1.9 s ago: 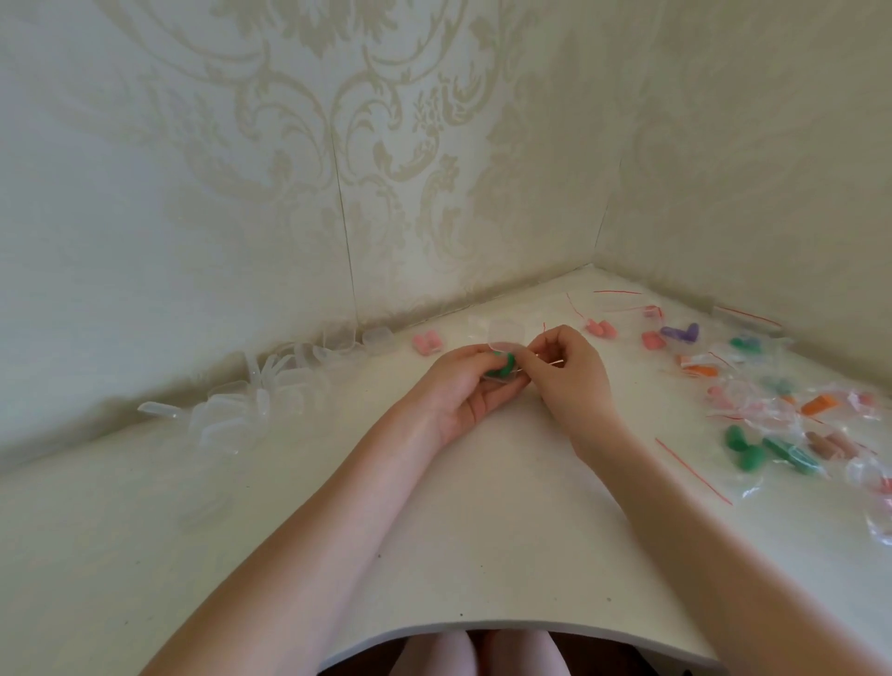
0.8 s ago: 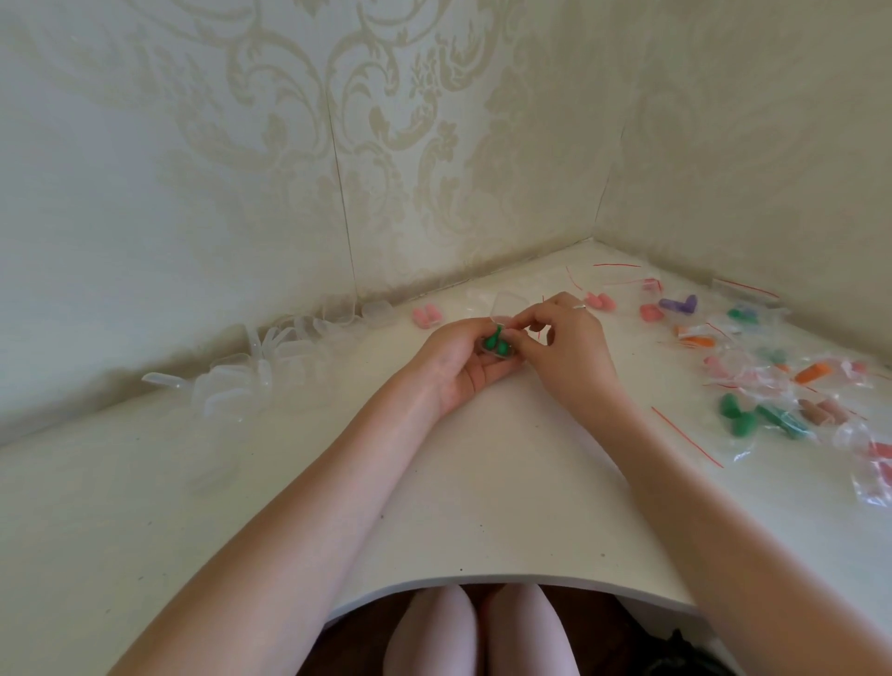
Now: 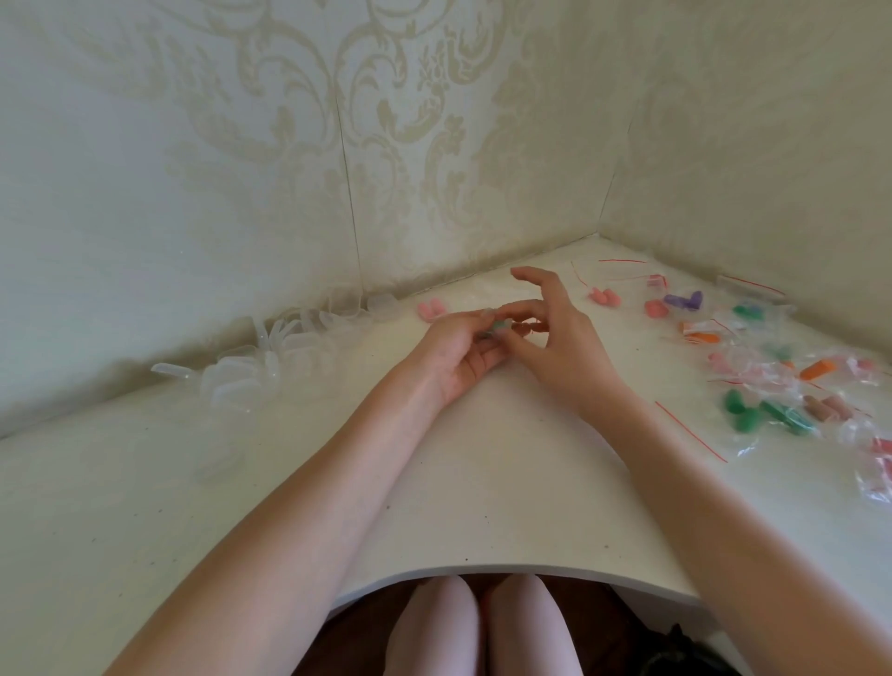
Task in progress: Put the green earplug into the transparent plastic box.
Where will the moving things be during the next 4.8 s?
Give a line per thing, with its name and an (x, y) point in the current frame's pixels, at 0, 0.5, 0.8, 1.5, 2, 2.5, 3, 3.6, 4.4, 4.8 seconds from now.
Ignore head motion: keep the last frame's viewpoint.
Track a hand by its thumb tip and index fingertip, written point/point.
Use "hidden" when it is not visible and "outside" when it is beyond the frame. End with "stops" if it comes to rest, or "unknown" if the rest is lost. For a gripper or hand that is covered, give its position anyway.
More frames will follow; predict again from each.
green earplug pair: (499, 328) (536, 300) (480, 276) (433, 289) stops
clear plastic box: (498, 326) (535, 300) (480, 276) (433, 289) stops
clear plastic box: (383, 305) (383, 305) (383, 305) (435, 309) (478, 312) (496, 308) (480, 313) (509, 342) (466, 336) (458, 329)
left hand: (496, 318)/(516, 317) (447, 309)/(454, 298) (423, 316)/(436, 297) (390, 299)/(376, 278) (488, 320)/(466, 284) (505, 319)/(489, 300) (477, 299)/(482, 305) (505, 333)/(520, 330) (451, 310)/(462, 287) (435, 302)/(452, 288)
right hand: (501, 331)/(510, 276) (531, 305)/(522, 295) (471, 287)/(482, 265) (455, 304)/(438, 279) (488, 328)/(477, 303) (499, 307)/(503, 299) (481, 311)/(472, 290) (522, 299)/(524, 287) (593, 296)/(566, 270) (598, 308)/(574, 272)

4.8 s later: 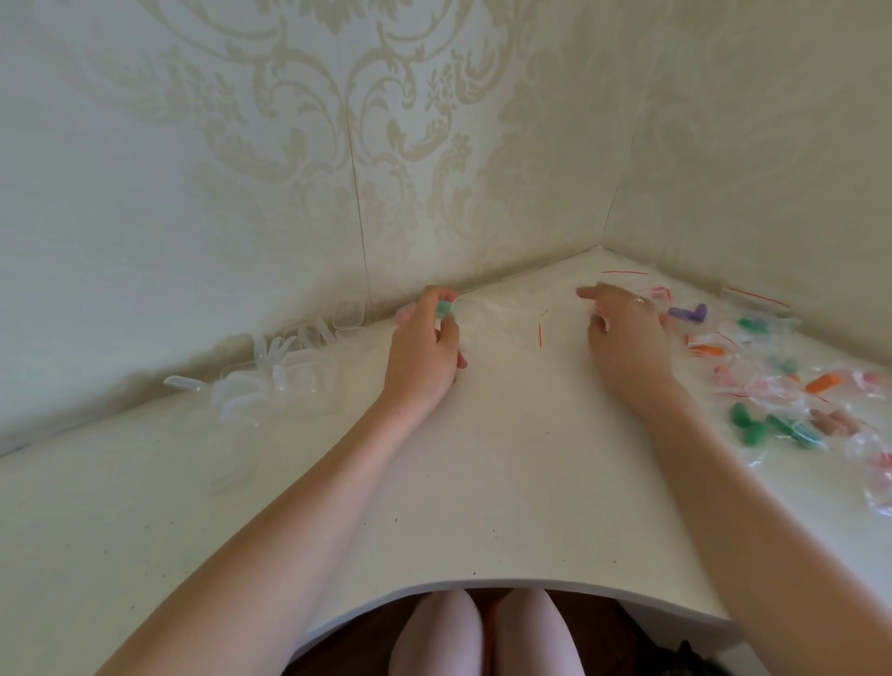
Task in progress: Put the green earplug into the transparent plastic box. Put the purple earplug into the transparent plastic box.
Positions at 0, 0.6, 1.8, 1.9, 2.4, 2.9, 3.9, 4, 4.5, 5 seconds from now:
purple earplug pair: (689, 314) (689, 314) hidden hidden (543, 287) (469, 315) hidden hidden hidden (474, 309)
clear zip bag with red seal: (691, 318) (691, 318) hidden hidden (563, 294) (495, 319) (506, 341) (504, 340) (500, 326) (497, 328)
clear zip bag with red seal: (516, 325) (504, 306) (534, 310) (534, 310) (534, 310) hidden hidden hidden hidden hidden
left hand: (442, 315)/(458, 301) (511, 313)/(482, 330) (492, 321)/(502, 346) (495, 325)/(503, 353) (521, 328)/(507, 316) (488, 318)/(469, 311) (503, 341)/(500, 345) (498, 340)/(496, 341) (499, 333)/(496, 326) (501, 329)/(495, 318)
right hand: (603, 320)/(579, 285) (514, 312)/(527, 313) (634, 303)/(633, 258) (684, 332)/(685, 303) (613, 276)/(599, 269) (526, 337)/(521, 327) (513, 339)/(511, 331) (509, 337)/(508, 328) (504, 330)/(507, 325) (514, 326)/(521, 309)

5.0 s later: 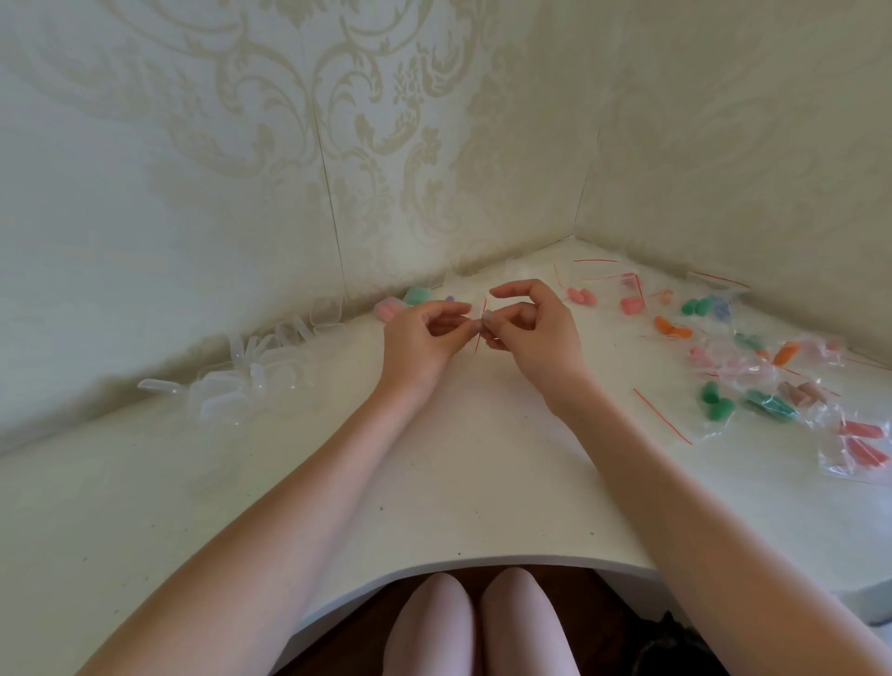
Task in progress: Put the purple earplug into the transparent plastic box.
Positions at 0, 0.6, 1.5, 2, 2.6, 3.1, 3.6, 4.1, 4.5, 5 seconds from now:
purple earplug pair: (450, 300) hidden hidden hidden (476, 269) (461, 304) (476, 310) (476, 316) (478, 323) (478, 309)
clear zip bag with red seal: (474, 318) (477, 319) (467, 297) (477, 311) (485, 274) (483, 296) (489, 319) (489, 316) (486, 321) (481, 316)
left hand: (477, 319)/(471, 309) (464, 316)/(456, 333) (471, 304)/(463, 332) (461, 307)/(452, 335) (443, 286)/(445, 299) (450, 301)/(450, 298) (466, 319)/(444, 308) (462, 317)/(428, 309) (467, 319)/(423, 315) (435, 317)/(409, 313)
right hand: (490, 315)/(496, 298) (495, 325)/(491, 304) (478, 320)/(482, 337) (503, 313)/(508, 316) (524, 312)/(497, 265) (501, 307)/(477, 303) (467, 314)/(465, 303) (473, 314)/(471, 313) (471, 322)/(466, 327) (485, 314)/(480, 319)

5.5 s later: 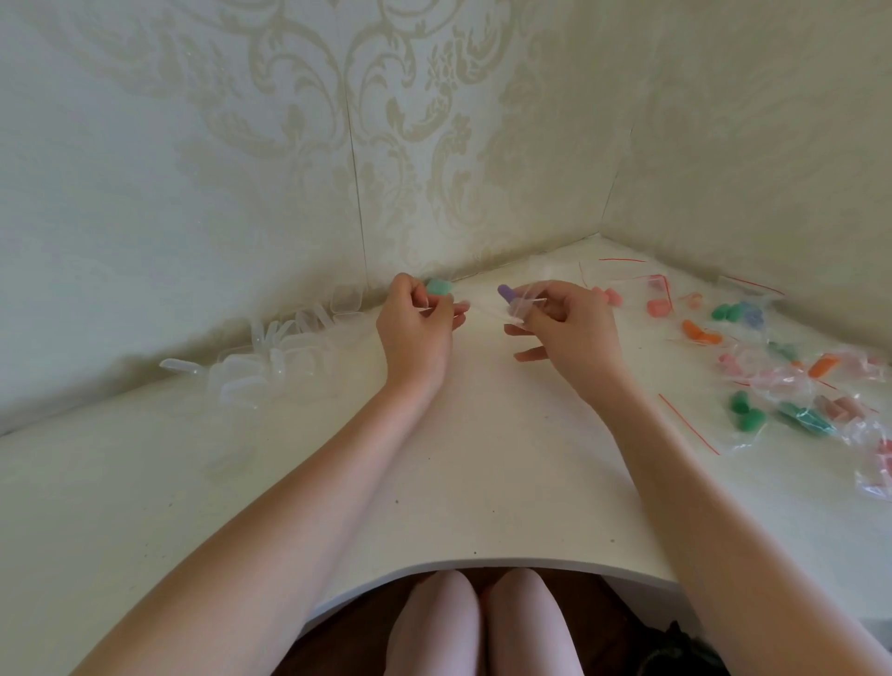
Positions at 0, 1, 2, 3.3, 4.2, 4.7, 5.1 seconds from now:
clear plastic box: hidden hidden hidden (487, 332) (484, 326) (452, 323) (429, 321)
purple earplug pair: (509, 294) (543, 278) (513, 314) (485, 334) (482, 329) (451, 324) (429, 321)
clear zip bag with red seal: (498, 307) (442, 286) (465, 268) stops
clear zip bag with red seal: hidden hidden hidden hidden hidden (511, 296) (511, 278)
left hand: (435, 300)/(424, 303) (399, 294)/(404, 286) (419, 309)/(408, 300) (493, 336)/(507, 312) (486, 314)/(491, 307) (442, 297)/(442, 298) (420, 304)/(412, 288)
right hand: (514, 299)/(512, 300) (549, 289)/(537, 289) (517, 322)/(502, 313) (503, 317)/(500, 312) (502, 309)/(493, 326) (506, 309)/(500, 273) (502, 307)/(503, 309)

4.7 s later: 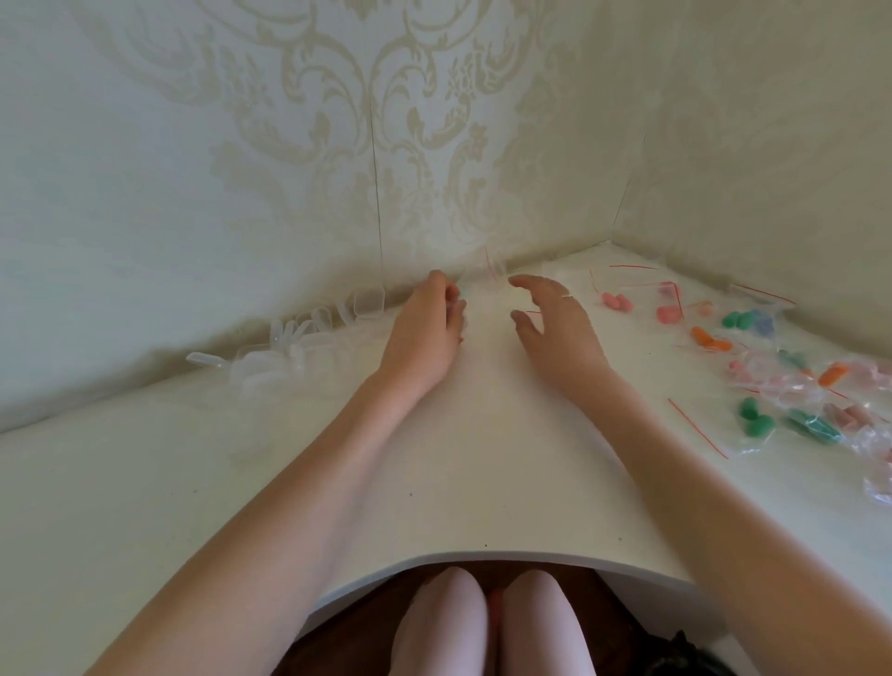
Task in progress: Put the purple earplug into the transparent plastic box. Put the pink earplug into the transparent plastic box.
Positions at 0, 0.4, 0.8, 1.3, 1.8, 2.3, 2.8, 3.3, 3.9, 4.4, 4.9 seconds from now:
clear plastic box: (465, 324) (443, 321) stops
purple earplug pair: (465, 325) (443, 321) stops
clear zip bag with red seal: (475, 268) (475, 268) (520, 259) (558, 251) (561, 277) stops
clear zip bag with red seal: (523, 300) (523, 281) (571, 261) (583, 277) (583, 277) (583, 277) (583, 277) hidden hidden hidden hidden
clear plastic box: (368, 302) (368, 302) (368, 302) (368, 302) (392, 311) (417, 319) (476, 347) hidden hidden hidden hidden
pink earplug pair: (669, 314) (669, 314) (669, 314) (669, 314) (669, 314) (669, 314) (607, 314) (537, 314) (476, 327) (461, 328) (496, 332)
clear zip bag with red seal: (666, 309) (666, 309) (666, 309) (666, 309) (666, 309) (666, 309) (602, 313) (530, 317) (465, 314) (472, 330) (513, 317)
zip bag of pink earplugs: (616, 301) (616, 301) (616, 301) (616, 301) (616, 301) (616, 301) (616, 301) (599, 314) (582, 327) (639, 340) (639, 340)
left hand: (455, 299)/(456, 300) (434, 306)/(426, 290) (532, 325)/(532, 285) (551, 301)/(550, 276) (394, 341)/(373, 290) (426, 361)/(421, 347) (487, 372)/(467, 372) (509, 340)/(488, 296) (462, 307)/(454, 319) (471, 329)/(456, 305) (510, 340)/(486, 342)
right hand: (517, 312)/(513, 277) (513, 310)/(515, 312) (586, 281)/(576, 274) (627, 293)/(622, 271) (602, 332)/(580, 297) (621, 335)/(614, 330) (639, 330)/(632, 323) (561, 317)/(566, 294) (547, 343)/(545, 344) (472, 328)/(463, 325) (541, 316)/(539, 313)

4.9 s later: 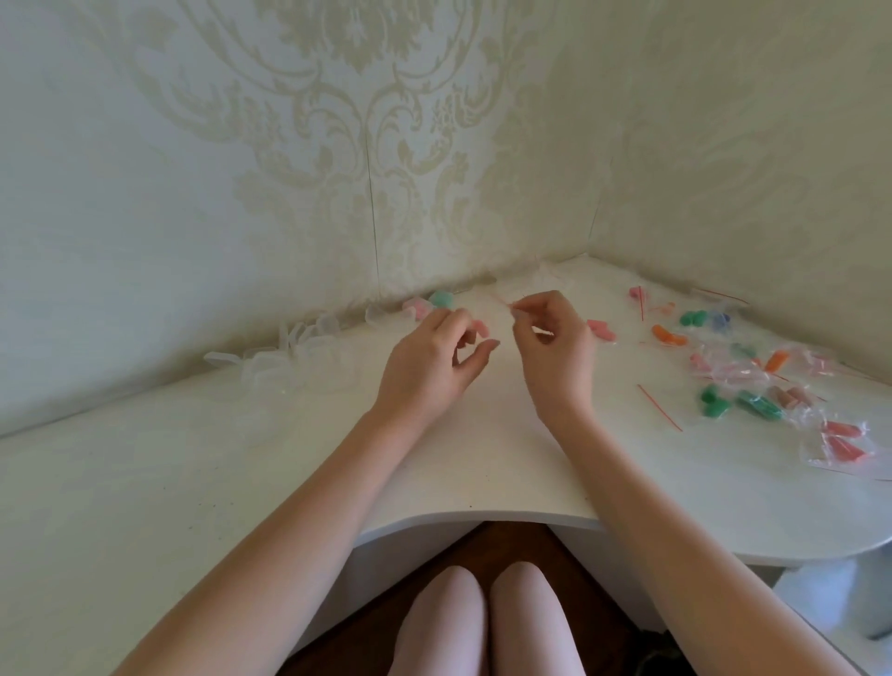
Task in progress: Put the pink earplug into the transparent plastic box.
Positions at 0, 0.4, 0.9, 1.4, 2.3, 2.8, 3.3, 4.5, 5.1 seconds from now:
clear plastic box: hidden hidden hidden hidden hidden hidden hidden (494, 358) (468, 348)
pink earplug pair: (478, 329) (470, 325) (460, 321) (464, 324) (472, 329) (505, 304) (499, 320) (509, 338) (529, 308)
clear zip bag with red seal: (492, 315) (473, 331) (488, 330) (482, 332) (486, 330) (502, 316) (498, 328) (432, 315) (430, 309)
left hand: (489, 334)/(469, 336) (462, 324)/(466, 336) (476, 338)/(470, 354) (486, 350)/(477, 362) (457, 319)/(437, 316) (472, 332)/(450, 319) (457, 343)/(471, 334) (421, 319)/(404, 346) (461, 337)/(460, 349)
right hand: (517, 314)/(514, 310) (479, 330)/(491, 341) (511, 306)/(517, 313) (499, 346)/(476, 320) (469, 329)/(466, 315) (492, 317)/(485, 306) (479, 324)/(484, 331) (510, 345)/(512, 355) (525, 312)/(515, 332)

